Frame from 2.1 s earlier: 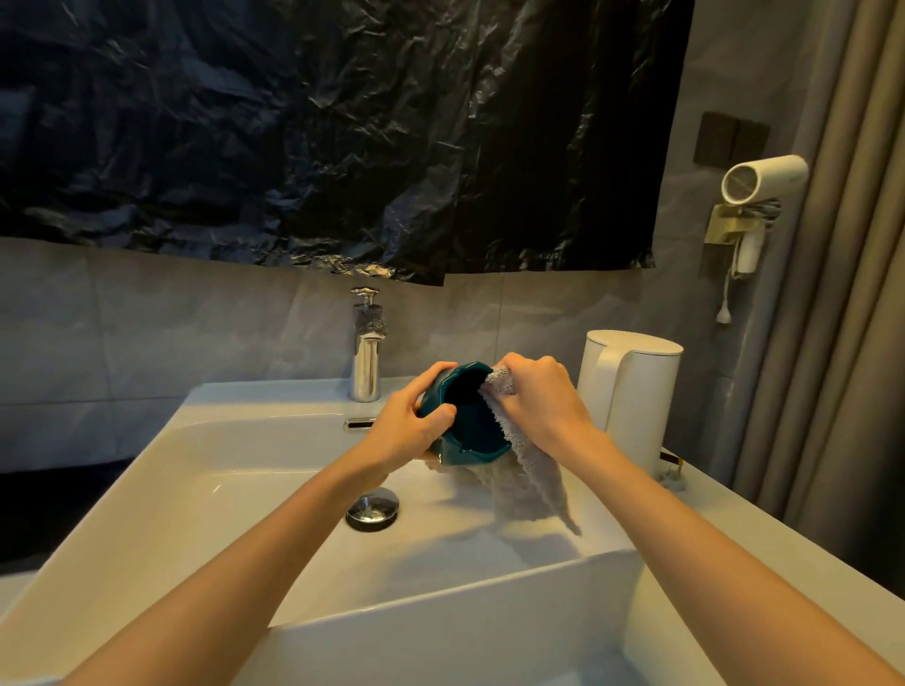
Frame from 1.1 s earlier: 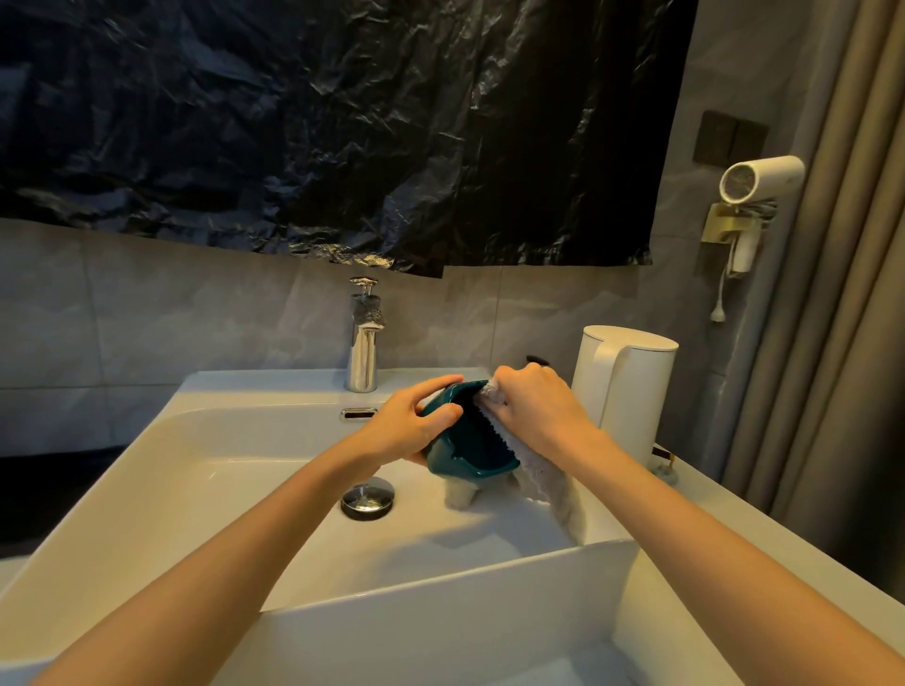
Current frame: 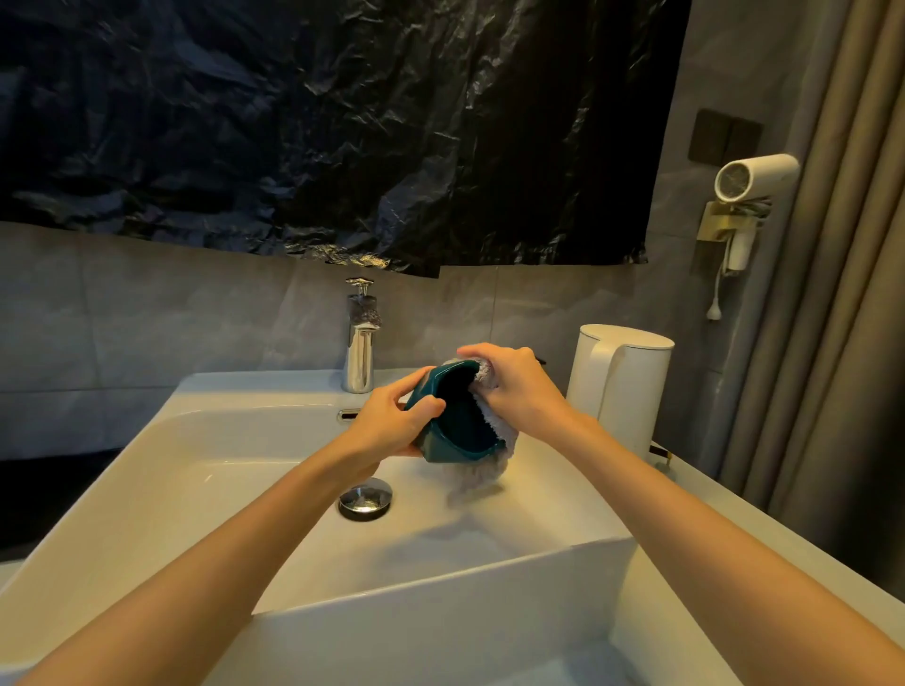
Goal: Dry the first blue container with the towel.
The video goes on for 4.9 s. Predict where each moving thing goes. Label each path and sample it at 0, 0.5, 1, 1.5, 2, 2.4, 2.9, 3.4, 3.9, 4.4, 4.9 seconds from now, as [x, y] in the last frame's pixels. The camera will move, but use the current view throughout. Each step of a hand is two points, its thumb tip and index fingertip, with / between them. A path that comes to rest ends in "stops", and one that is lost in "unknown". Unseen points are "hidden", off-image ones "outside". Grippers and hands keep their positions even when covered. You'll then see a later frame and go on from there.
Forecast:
teal faceted ceramic container: [455, 413] [464, 427] [463, 438] [466, 455] [467, 400] [449, 402] [452, 438] [451, 432] [466, 425] [448, 401] [458, 391]
gray fluffy towel: [491, 436] [496, 431] [529, 414] [510, 463] [514, 467] [497, 433] [517, 463] [522, 459] [529, 398] [420, 350] [405, 385]
left hand: [439, 397]/[444, 365] [444, 407]/[453, 381] [443, 405]/[453, 411] [451, 414]/[461, 427] [461, 395]/[445, 369] [440, 395]/[433, 359] [436, 401]/[444, 390] [436, 395]/[443, 379] [445, 396]/[421, 347] [417, 373]/[414, 373] [418, 367]/[409, 367]
right hand: [470, 381]/[460, 350] [455, 390]/[456, 369] [509, 319]/[513, 327] [462, 410]/[474, 395] [497, 376]/[521, 391] [470, 369]/[473, 349] [456, 390]/[489, 391] [464, 385]/[467, 373] [491, 315]/[486, 294] [472, 320]/[485, 313] [484, 375]/[478, 377]

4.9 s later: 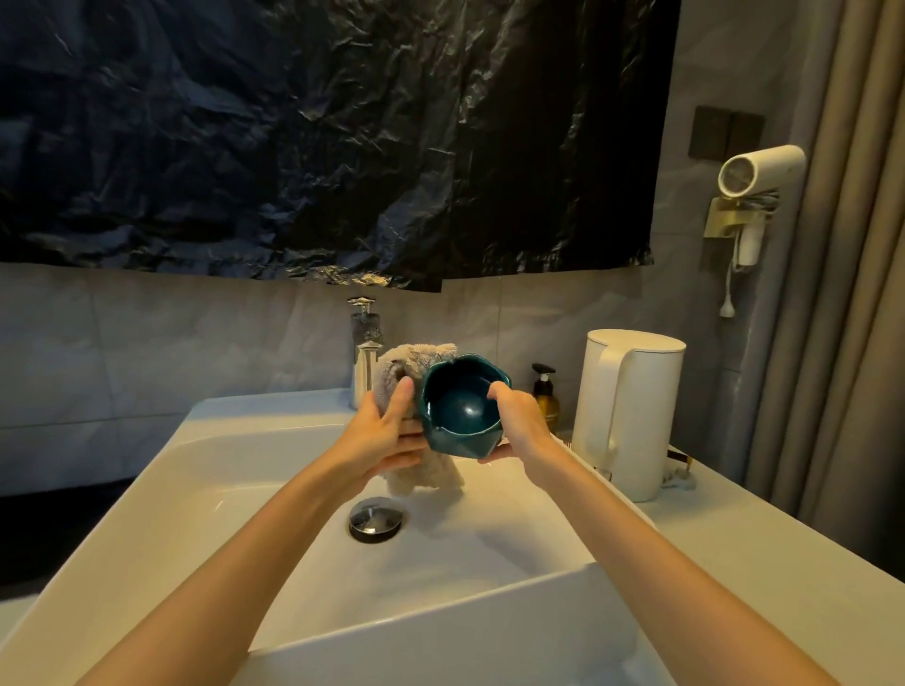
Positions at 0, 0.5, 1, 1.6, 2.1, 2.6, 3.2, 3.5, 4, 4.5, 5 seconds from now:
teal faceted ceramic container: [464, 406] [492, 392] [479, 397] [491, 382] [482, 409] [494, 389] [455, 465] [485, 434] [507, 388] [479, 405] [470, 417]
gray fluffy towel: [410, 403] [466, 457] [449, 438] [487, 445] [454, 451] [481, 444] [452, 411] [466, 400] [402, 428] [427, 419] [410, 465]
left hand: [422, 385]/[413, 384] [421, 372]/[467, 394] [446, 406]/[440, 343] [467, 426]/[468, 411] [440, 400]/[443, 351] [454, 422]/[459, 419] [422, 414]/[428, 399] [441, 408]/[451, 375] [344, 392]/[355, 356] [435, 374]/[446, 348] [442, 363]/[457, 343]
right hand: [490, 389]/[484, 391] [495, 388]/[507, 397] [476, 395]/[488, 396] [516, 387]/[516, 393] [484, 411]/[485, 403] [517, 396]/[511, 396] [459, 433]/[464, 423] [500, 400]/[498, 400] [530, 399]/[523, 398] [503, 391]/[492, 386] [494, 394]/[480, 390]

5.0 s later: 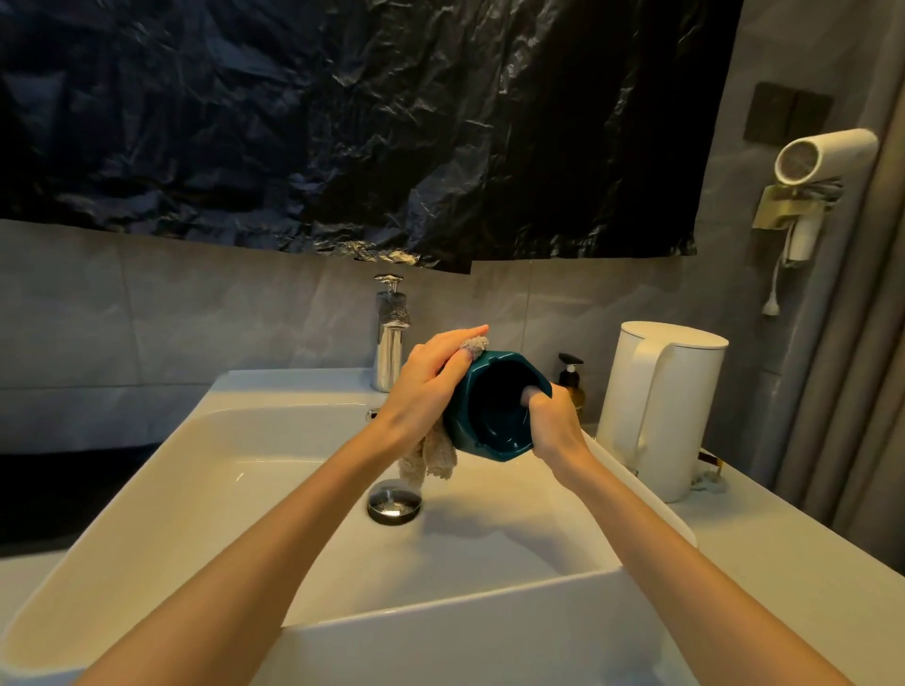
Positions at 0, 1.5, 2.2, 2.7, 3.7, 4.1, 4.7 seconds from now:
teal faceted ceramic container: [496, 405] [478, 389] [489, 410] [486, 415] [506, 385] [482, 383] [472, 427]
gray fluffy towel: [433, 450] [436, 464] [452, 361] [436, 462] [459, 350] [448, 449] [461, 379]
left hand: [471, 347]/[488, 326] [442, 372]/[454, 335] [474, 379]/[488, 349] [472, 369]/[490, 351] [480, 363]/[490, 319] [452, 362]/[455, 322] [452, 390]/[483, 353]
right hand: [523, 382]/[508, 377] [481, 405]/[480, 395] [498, 373]/[485, 382] [502, 377]/[490, 374] [527, 368]/[520, 364] [495, 368]/[487, 370] [480, 383]/[472, 388]

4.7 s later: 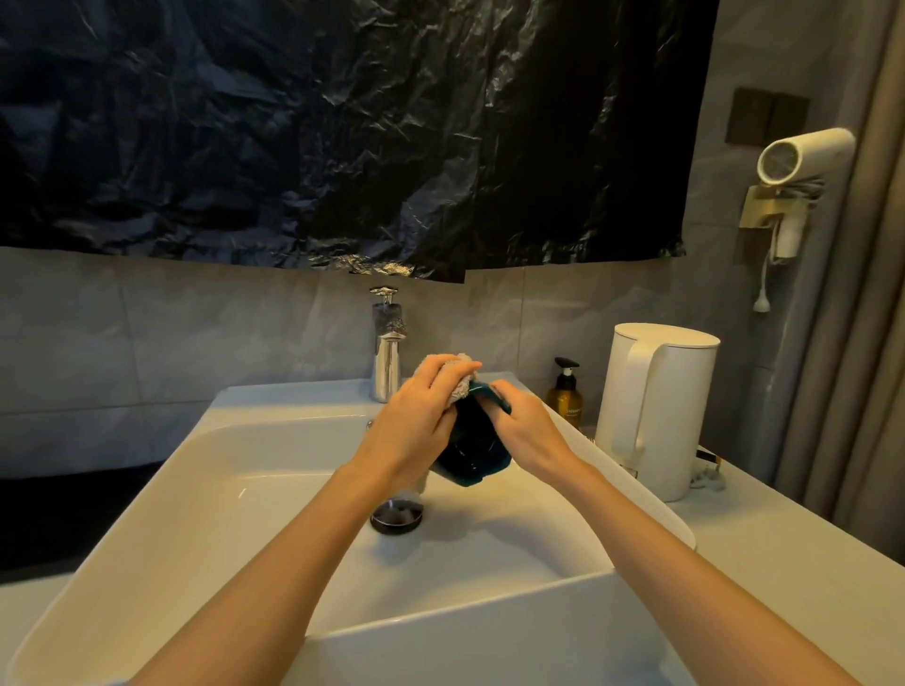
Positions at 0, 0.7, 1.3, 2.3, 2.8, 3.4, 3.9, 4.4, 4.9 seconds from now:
teal faceted ceramic container: [471, 434] [488, 415] [474, 382] [493, 394] [486, 393] [501, 382] [514, 374] [483, 399] [490, 388]
gray fluffy towel: [458, 388] [480, 355] [446, 454] [462, 459] [449, 476] [457, 448] [484, 443] [435, 455] [458, 484]
left hand: [450, 399]/[479, 362] [472, 375]/[489, 343] [441, 370]/[442, 328] [459, 354]/[477, 341] [457, 349]/[488, 362] [465, 348]/[491, 355] [481, 360]/[484, 336] [457, 341]/[483, 335] [458, 361]/[484, 374]
right hand: [477, 391]/[470, 396] [504, 374]/[492, 375] [468, 389]/[480, 375] [514, 366]/[505, 360] [497, 378]/[483, 370] [489, 391]/[476, 390] [498, 390]/[486, 394] [477, 400]/[468, 391] [479, 404]/[462, 412]

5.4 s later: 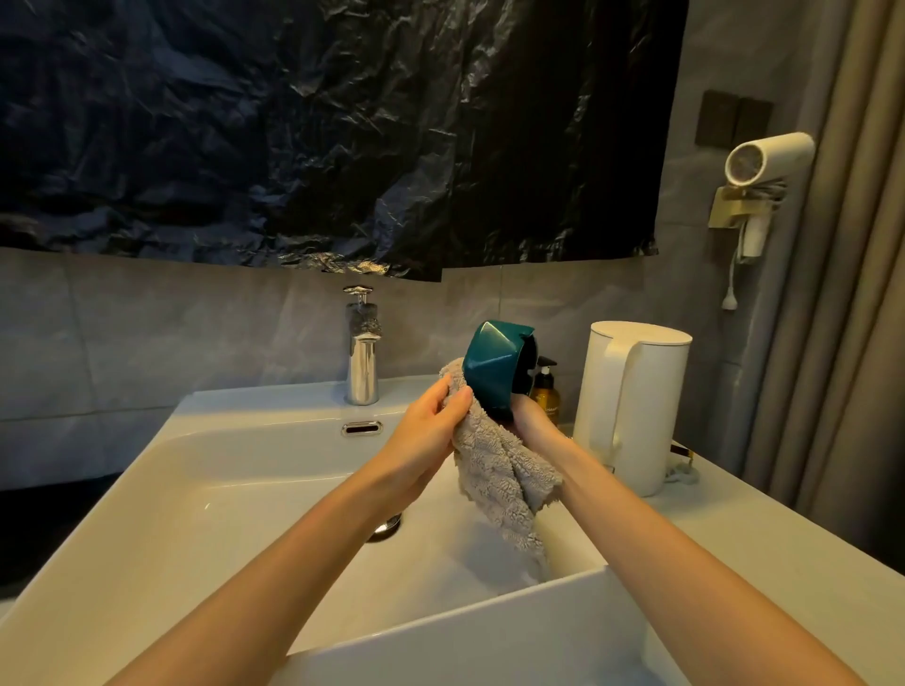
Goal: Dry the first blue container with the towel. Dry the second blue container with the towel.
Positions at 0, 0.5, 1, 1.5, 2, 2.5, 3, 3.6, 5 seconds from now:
teal faceted ceramic container: [501, 368] [489, 371] [485, 384] [521, 352] [701, 359] [821, 468] [639, 430] outside outside
gray fluffy towel: [499, 467] [452, 441] [437, 425] [508, 477] [686, 558] outside [773, 601] stops
left hand: [474, 391]/[480, 370] [449, 367]/[441, 316] [443, 343]/[454, 304] [501, 336]/[537, 351] [685, 404]/[706, 399] [871, 623]/[768, 530] [695, 520]/[602, 405] unknown
right hand: [495, 386]/[475, 394] [524, 357]/[517, 361] [515, 358]/[510, 362] [558, 348]/[541, 356] [788, 332]/[776, 333] outside/[898, 440] [719, 399]/[694, 402] outside outside

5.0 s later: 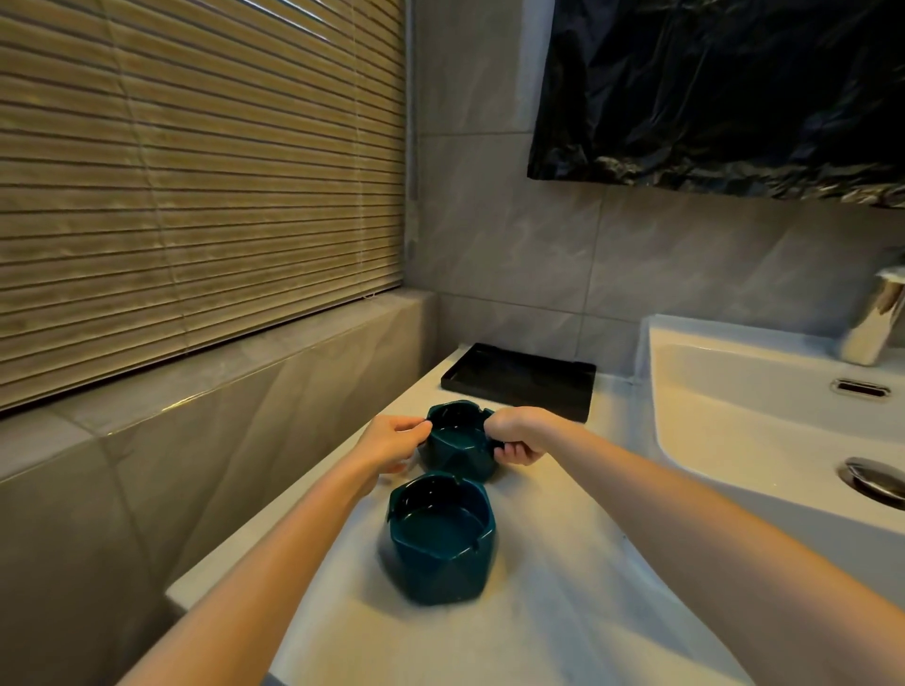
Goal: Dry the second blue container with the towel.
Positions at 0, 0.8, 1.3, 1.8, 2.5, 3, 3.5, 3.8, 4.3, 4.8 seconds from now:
teal faceted ceramic container: [441, 537] [438, 531] [470, 427] [750, 291] outside outside outside outside outside outside
left hand: [428, 420]/[431, 418] [405, 488]/[401, 491] [446, 397]/[448, 409] [760, 301]/[732, 247] outside outside outside outside outside outside
right hand: [491, 436]/[493, 456] [462, 512]/[482, 521] [522, 415]/[518, 439] [823, 301]/[784, 311] outside outside outside outside outside outside

